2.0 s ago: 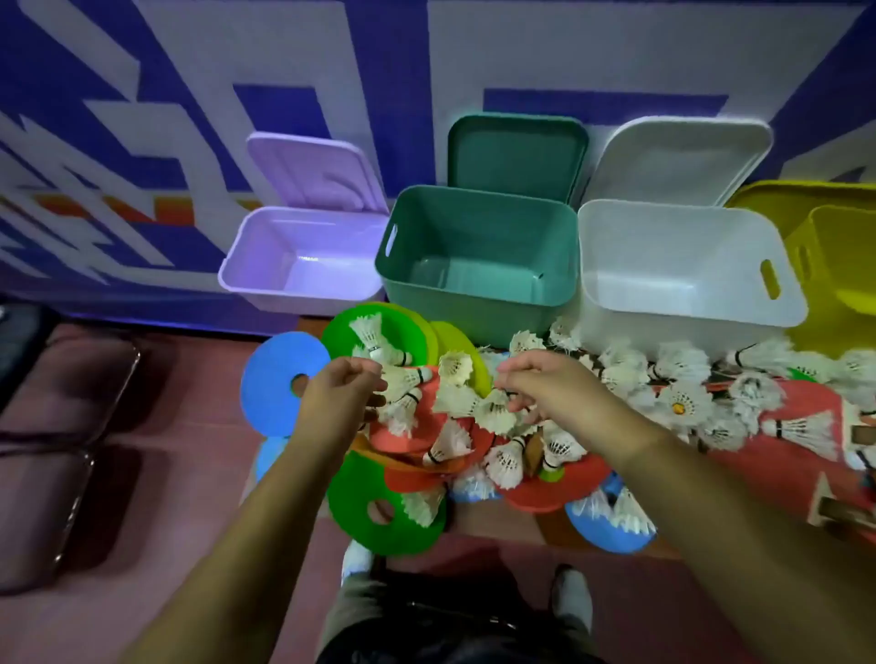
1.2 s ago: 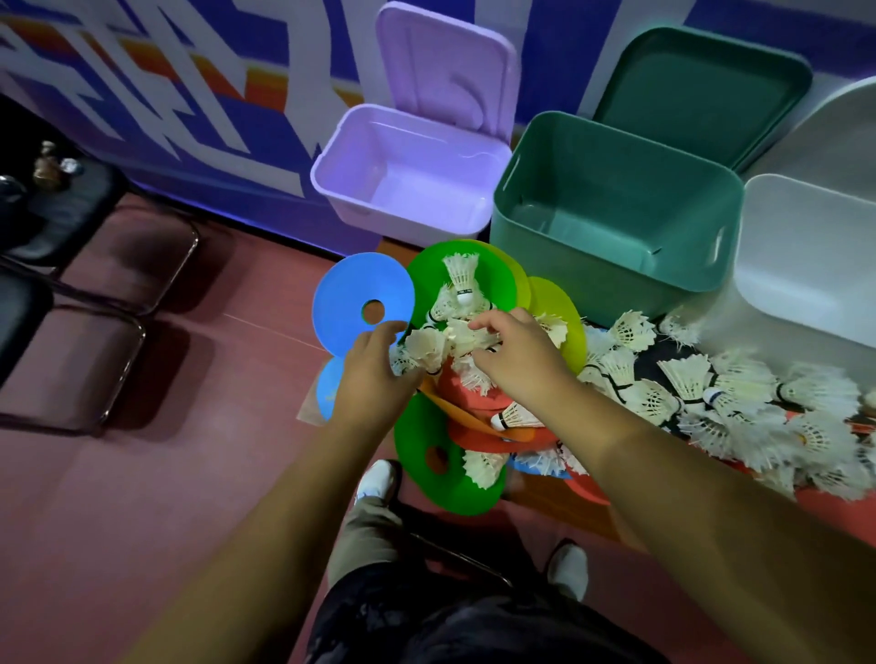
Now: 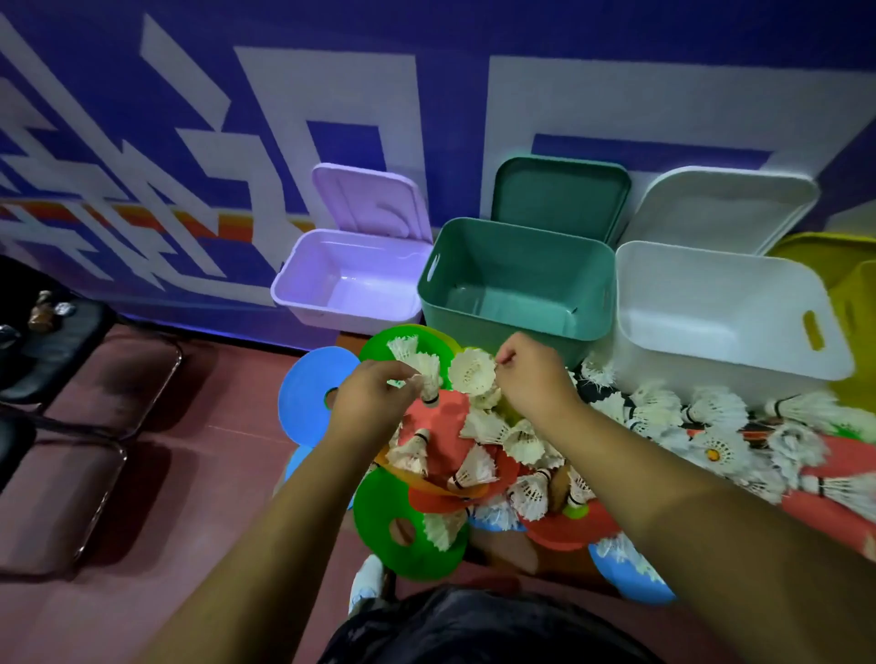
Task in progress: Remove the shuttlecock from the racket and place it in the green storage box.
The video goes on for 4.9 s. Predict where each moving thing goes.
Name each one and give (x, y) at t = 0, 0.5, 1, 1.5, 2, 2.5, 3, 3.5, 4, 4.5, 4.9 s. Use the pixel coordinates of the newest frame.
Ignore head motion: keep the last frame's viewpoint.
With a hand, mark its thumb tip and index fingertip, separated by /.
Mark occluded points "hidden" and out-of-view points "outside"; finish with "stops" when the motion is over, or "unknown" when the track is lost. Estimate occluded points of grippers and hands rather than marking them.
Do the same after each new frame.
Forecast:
white feather shuttlecock: (426, 375) (476, 283) (456, 310) stops
white feather shuttlecock: (472, 371) (566, 274) (552, 326) stops
stacked blue and green disc cones: (318, 394) (318, 394) (318, 394) (318, 394) (318, 394) (327, 396) (321, 385) (428, 292) (625, 306) (712, 315) (683, 345)
left hand: (420, 375)/(417, 381) (479, 281)/(473, 273) (451, 339)/(443, 327) (358, 396)/(364, 402) (295, 445)/(293, 451) (302, 429)/(297, 435) (296, 424)/(285, 422) (373, 334)/(368, 309) (575, 317)/(572, 304) (637, 370)/(629, 361) (661, 427)/(658, 418)
right hand: (505, 369)/(501, 364) (610, 282)/(614, 281) (608, 348)/(599, 349) (480, 369)/(476, 377) (397, 383)/(398, 393) (398, 386)/(397, 397) (423, 395)/(419, 406) (469, 312)/(475, 320) (691, 354)/(692, 337) (777, 360)/(802, 347) (786, 425)/(770, 413)

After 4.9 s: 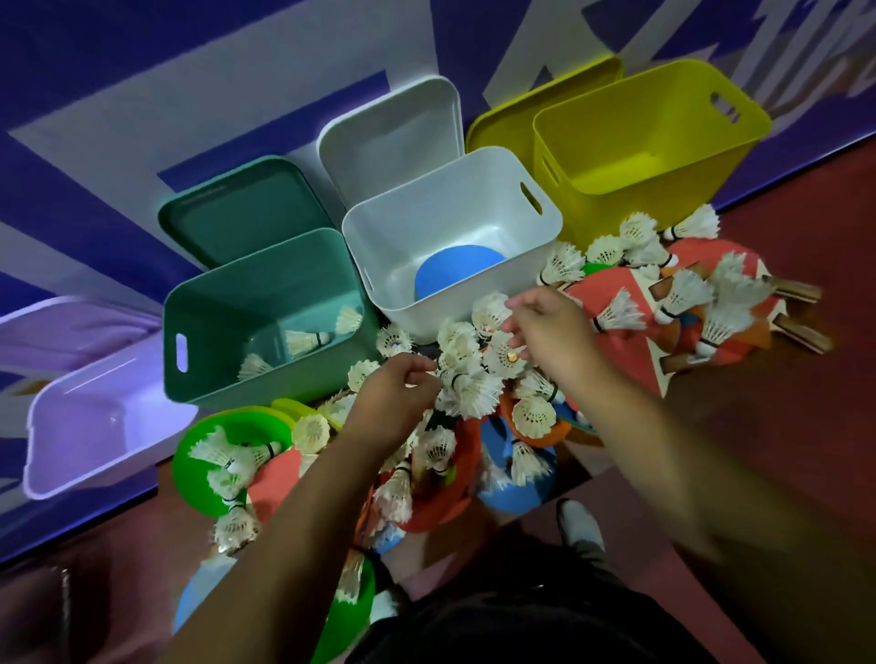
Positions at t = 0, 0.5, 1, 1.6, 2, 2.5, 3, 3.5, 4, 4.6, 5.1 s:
white feather shuttlecock: hidden (471, 336) (439, 370) (314, 360) (234, 337) (300, 348) (300, 348) (300, 348) hidden hidden hidden
white shuttlecock with orange center: (505, 355) (504, 355) (503, 355) (406, 301) (311, 294) (309, 335) (309, 335) (309, 335) hidden hidden hidden
white feather shuttlecock: hidden hidden hidden hidden (305, 470) (305, 470) (322, 467) (305, 461) (240, 380) (275, 360) (275, 360)
white feather shuttlecock: hidden hidden hidden hidden (392, 424) (392, 424) (403, 426) (386, 406) (334, 324) stops
left hand: (435, 380)/(433, 371) (462, 386)/(455, 354) (432, 386)/(420, 370) (297, 380)/(295, 387) (214, 358)/(211, 358) (262, 419)/(258, 417) (312, 471)/(293, 475) (282, 471)/(284, 479) (195, 394)/(197, 402) (197, 359)/(200, 347) (212, 447)/(223, 437)
right hand: (524, 310)/(509, 307) (561, 335)/(559, 340) (522, 344)/(551, 362) (434, 287)/(445, 310) (334, 287)/(341, 304) (350, 321)/(349, 332) (409, 419)/(414, 421) (396, 392)/(395, 395) (327, 317)/(319, 315) (331, 294)/(328, 299) (316, 342)/(314, 356)

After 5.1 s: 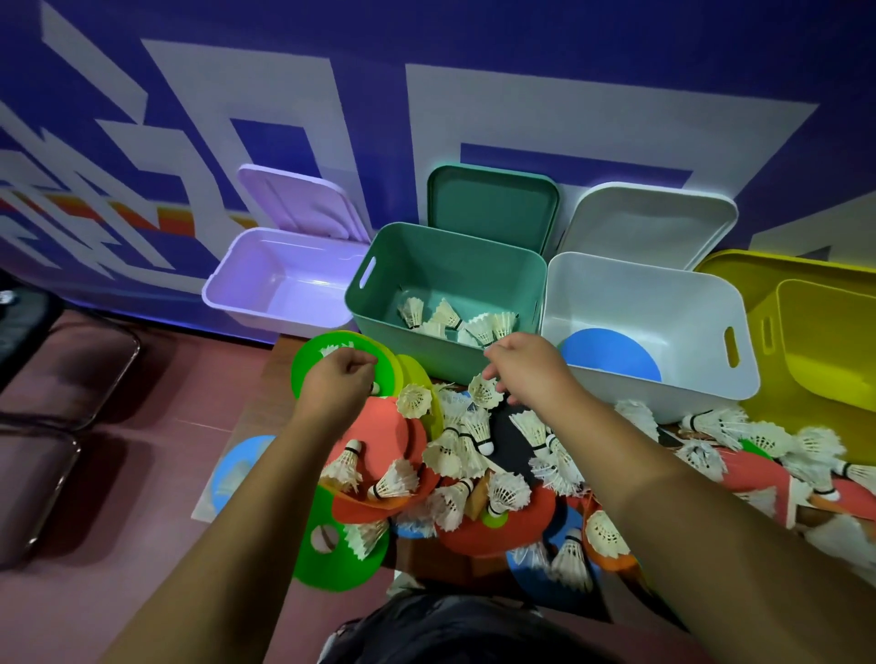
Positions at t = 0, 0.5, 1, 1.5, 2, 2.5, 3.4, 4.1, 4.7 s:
white feather shuttlecock: hidden hidden (315, 430) (320, 423) (297, 394) (363, 347) (414, 311) stops
white feather shuttlecock: (345, 465) (345, 465) (345, 465) (341, 470) (353, 449) (414, 370) (515, 314) (480, 326) (480, 326)
left hand: (366, 366)/(376, 364) (318, 428)/(328, 433) (298, 444)/(297, 421) (298, 432)/(299, 417) (271, 414)/(272, 399) (329, 360)/(334, 353) (387, 306)/(388, 296) (342, 344)/(349, 344) (247, 426)/(253, 416)
right hand: (496, 347)/(486, 356) (416, 406)/(411, 419) (367, 432)/(362, 436) (336, 480)/(340, 459) (367, 439)/(363, 435) (430, 369)/(423, 353) (537, 324)/(534, 311) (462, 339)/(449, 340) (363, 375)/(353, 384)

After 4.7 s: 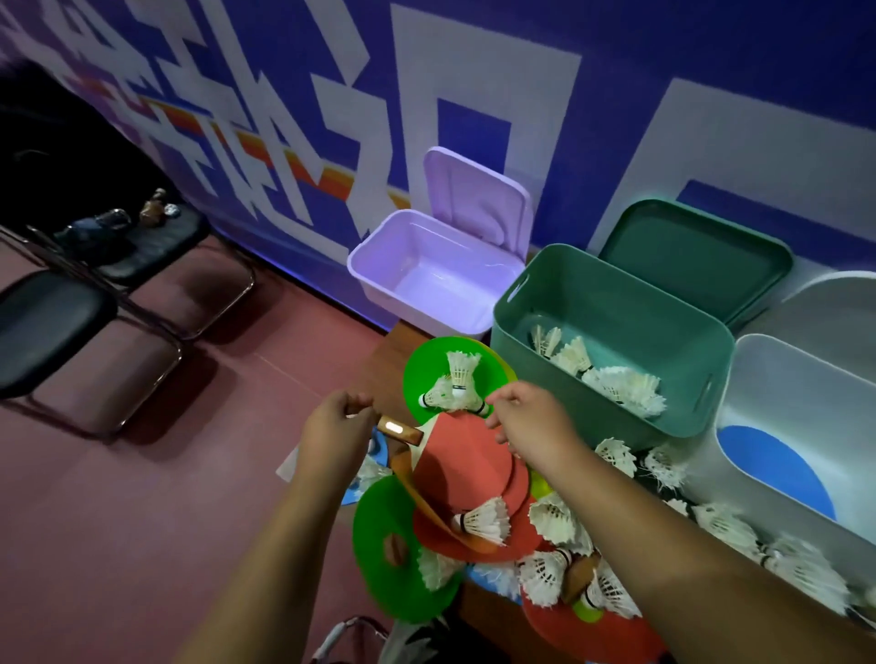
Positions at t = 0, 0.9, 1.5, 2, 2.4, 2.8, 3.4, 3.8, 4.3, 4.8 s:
white feather shuttlecock: hidden (342, 465) (348, 434) (479, 351) (585, 332) (552, 346) (552, 346) hidden hidden hidden
white feather shuttlecock: hidden (352, 426) (378, 413) (543, 346) (687, 350) (639, 388) (639, 388) hidden hidden hidden
flat blue marker disc: (367, 465) (367, 465) (367, 465) (367, 465) (367, 465) (367, 465) (367, 465) (342, 459) (352, 457) (365, 455)
left hand: (366, 411)/(374, 402) (317, 454)/(321, 456) (330, 427)/(332, 433) (476, 342)/(474, 351) (596, 319)/(592, 298) (532, 362)/(526, 350) (327, 440)/(330, 438) (301, 469)/(286, 453) (330, 468)/(301, 476) (355, 467)/(311, 470)
right hand: (500, 400)/(487, 406) (372, 423)/(354, 402) (395, 414)/(394, 417) (567, 361)/(571, 368) (727, 378)/(728, 365) (676, 417)/(667, 403) (477, 439)/(466, 438) (421, 439)/(412, 444) (398, 442)/(387, 447) (417, 451)/(408, 458)

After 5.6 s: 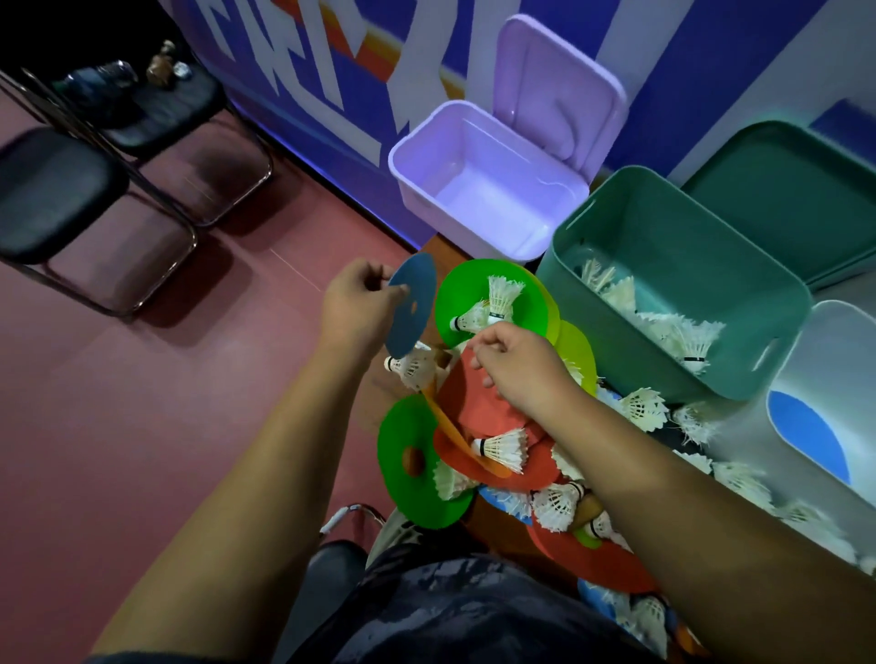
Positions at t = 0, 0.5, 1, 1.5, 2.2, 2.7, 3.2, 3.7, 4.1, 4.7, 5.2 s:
flat blue marker disc: (411, 305) (481, 206) (495, 225) stops
white feather shuttlecock: (412, 367) (412, 367) (412, 367) (415, 353) (408, 336) (454, 354) (455, 361) (528, 321) (595, 276) stops
white feather shuttlecock: (501, 448) (501, 448) (501, 448) (501, 448) (501, 448) (489, 445) (479, 434) (611, 340) (649, 287) stops
left hand: (402, 293)/(393, 286) (462, 181)/(458, 178) (454, 255)/(460, 258) (447, 364)/(433, 347) (388, 337)/(393, 332) (453, 364)/(452, 372) (456, 391)/(461, 404) (550, 348)/(551, 349) (616, 266)/(600, 245) (505, 358)/(519, 360) (464, 472)/(462, 487)
right hand: (481, 347)/(471, 352) (530, 319)/(516, 319) (551, 332)/(538, 334) (518, 359)/(505, 362) (502, 400)/(490, 397) (533, 451)/(521, 439) (492, 458)/(499, 460) (707, 380)/(684, 358) (757, 358)/(745, 327) (625, 398)/(610, 402) (585, 476)/(565, 483)

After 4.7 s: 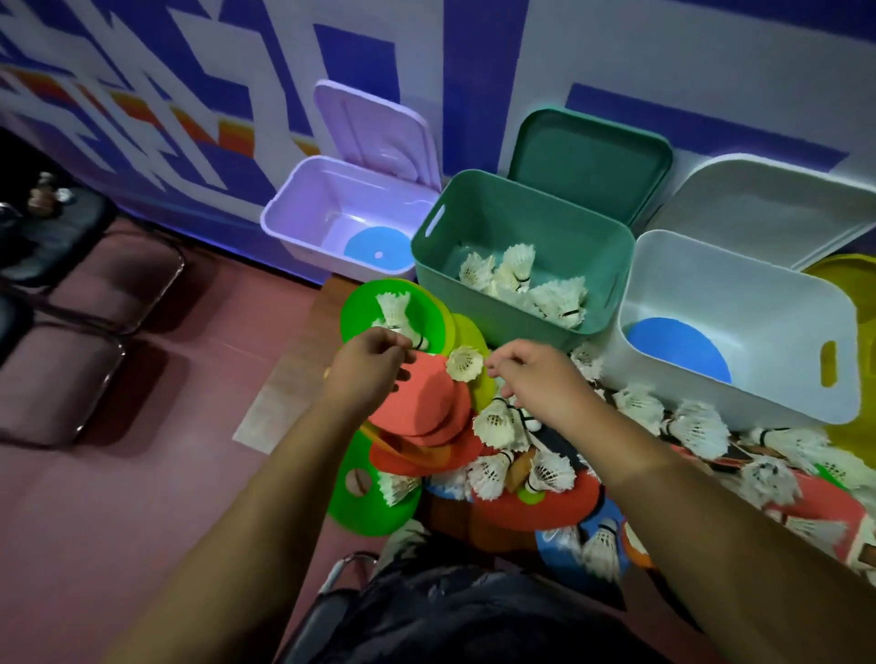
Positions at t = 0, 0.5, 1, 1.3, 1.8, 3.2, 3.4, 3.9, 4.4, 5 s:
white feather shuttlecock: (397, 486) (397, 486) (412, 483) (423, 497) (426, 484) (462, 398) (477, 353) (466, 238) (445, 257) (445, 257)
white feather shuttlecock: (489, 474) (489, 474) (487, 477) (491, 471) (512, 461) (520, 440) (540, 390) (567, 295) (523, 215) (478, 214)
left hand: (392, 356)/(406, 355) (389, 468)/(391, 482) (429, 511)/(429, 472) (443, 529)/(439, 492) (446, 530)/(450, 504) (448, 392)/(454, 390) (458, 345)/(465, 344) (452, 227)/(462, 198) (417, 252)/(423, 243) (397, 333)/(379, 300)
right hand: (496, 357)/(485, 365) (484, 435)/(470, 447) (515, 498)/(487, 480) (514, 504)/(508, 487) (537, 484)/(536, 476) (543, 444)/(534, 450) (560, 394)/(551, 400) (592, 302)/(579, 309) (542, 230)/(526, 225) (470, 263)/(457, 267)

